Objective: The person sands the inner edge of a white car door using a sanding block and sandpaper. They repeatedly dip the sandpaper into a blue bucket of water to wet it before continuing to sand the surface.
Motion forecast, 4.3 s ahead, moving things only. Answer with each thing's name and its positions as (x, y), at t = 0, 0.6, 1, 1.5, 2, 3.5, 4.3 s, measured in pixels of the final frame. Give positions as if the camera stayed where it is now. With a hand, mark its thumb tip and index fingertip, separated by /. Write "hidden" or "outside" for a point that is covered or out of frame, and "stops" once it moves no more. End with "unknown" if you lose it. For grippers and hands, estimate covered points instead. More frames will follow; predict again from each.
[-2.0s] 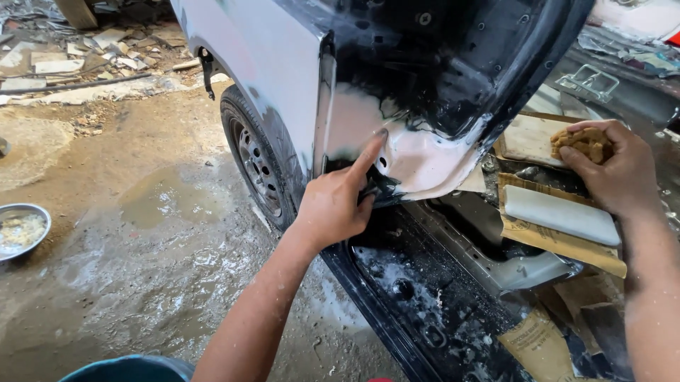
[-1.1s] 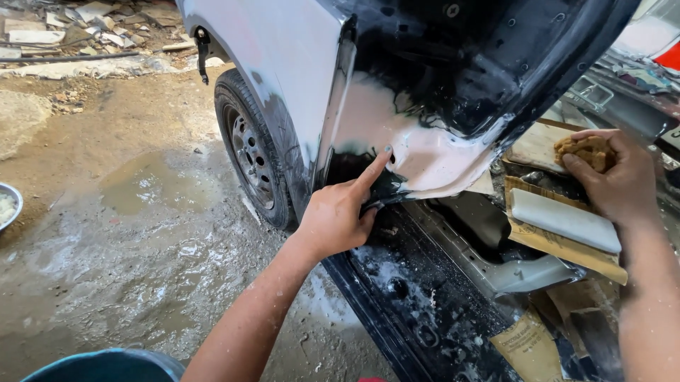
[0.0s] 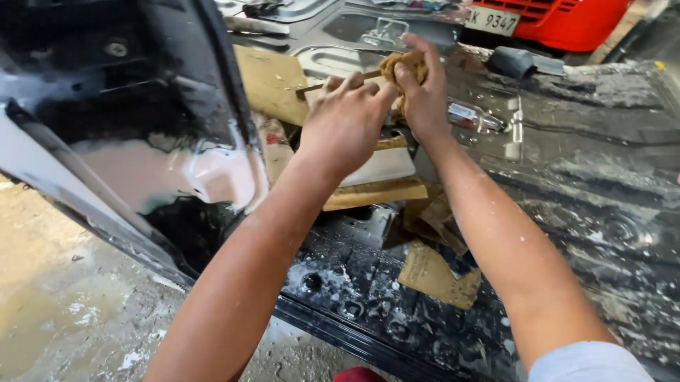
brown sponge: (404, 68) (476, 127) (473, 135) (478, 143) (271, 307) (186, 266) (344, 158)
white sanding block with sandpaper sheet: (374, 172) (383, 168) (375, 165) (328, 183) (182, 261) (142, 261) (166, 196)
left hand: (362, 112)/(384, 101) (389, 225)/(380, 161) (375, 206)/(377, 158) (327, 183)/(336, 145) (152, 272)/(171, 217) (146, 274)/(115, 249) (162, 201)/(150, 170)
right hand: (402, 67)/(403, 42) (469, 129)/(480, 100) (467, 138)/(477, 109) (466, 147)/(470, 113) (243, 324)/(240, 284) (192, 271)/(170, 270) (330, 154)/(321, 144)

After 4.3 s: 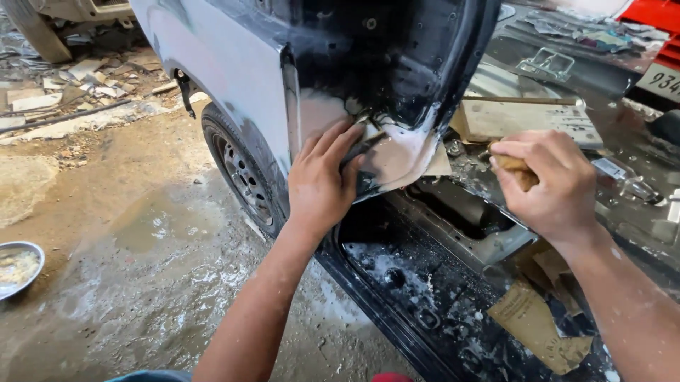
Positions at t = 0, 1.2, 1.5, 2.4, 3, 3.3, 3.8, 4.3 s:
left hand: (359, 153)/(357, 126) (359, 162)/(359, 137) (360, 165)/(359, 136) (359, 162)/(357, 136) (358, 161)/(360, 137) (360, 165)/(361, 143) stops
right hand: (497, 162)/(499, 149) (494, 169)/(505, 156) (495, 169)/(506, 157) (494, 171)/(502, 158) (493, 169)/(501, 160) (495, 172)/(501, 160) stops

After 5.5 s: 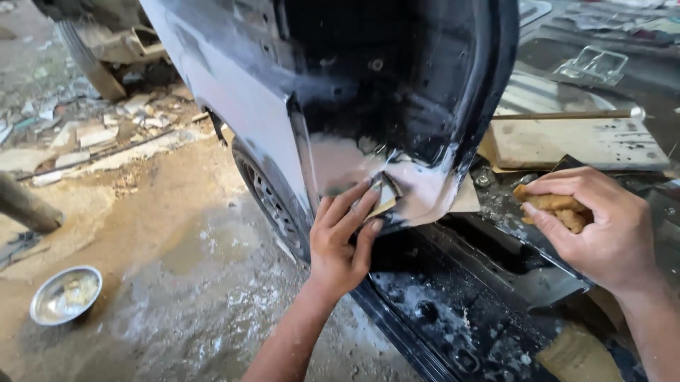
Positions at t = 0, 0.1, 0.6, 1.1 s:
white sanding block with sandpaper sheet: (375, 198) (368, 171) (372, 186) (369, 185)

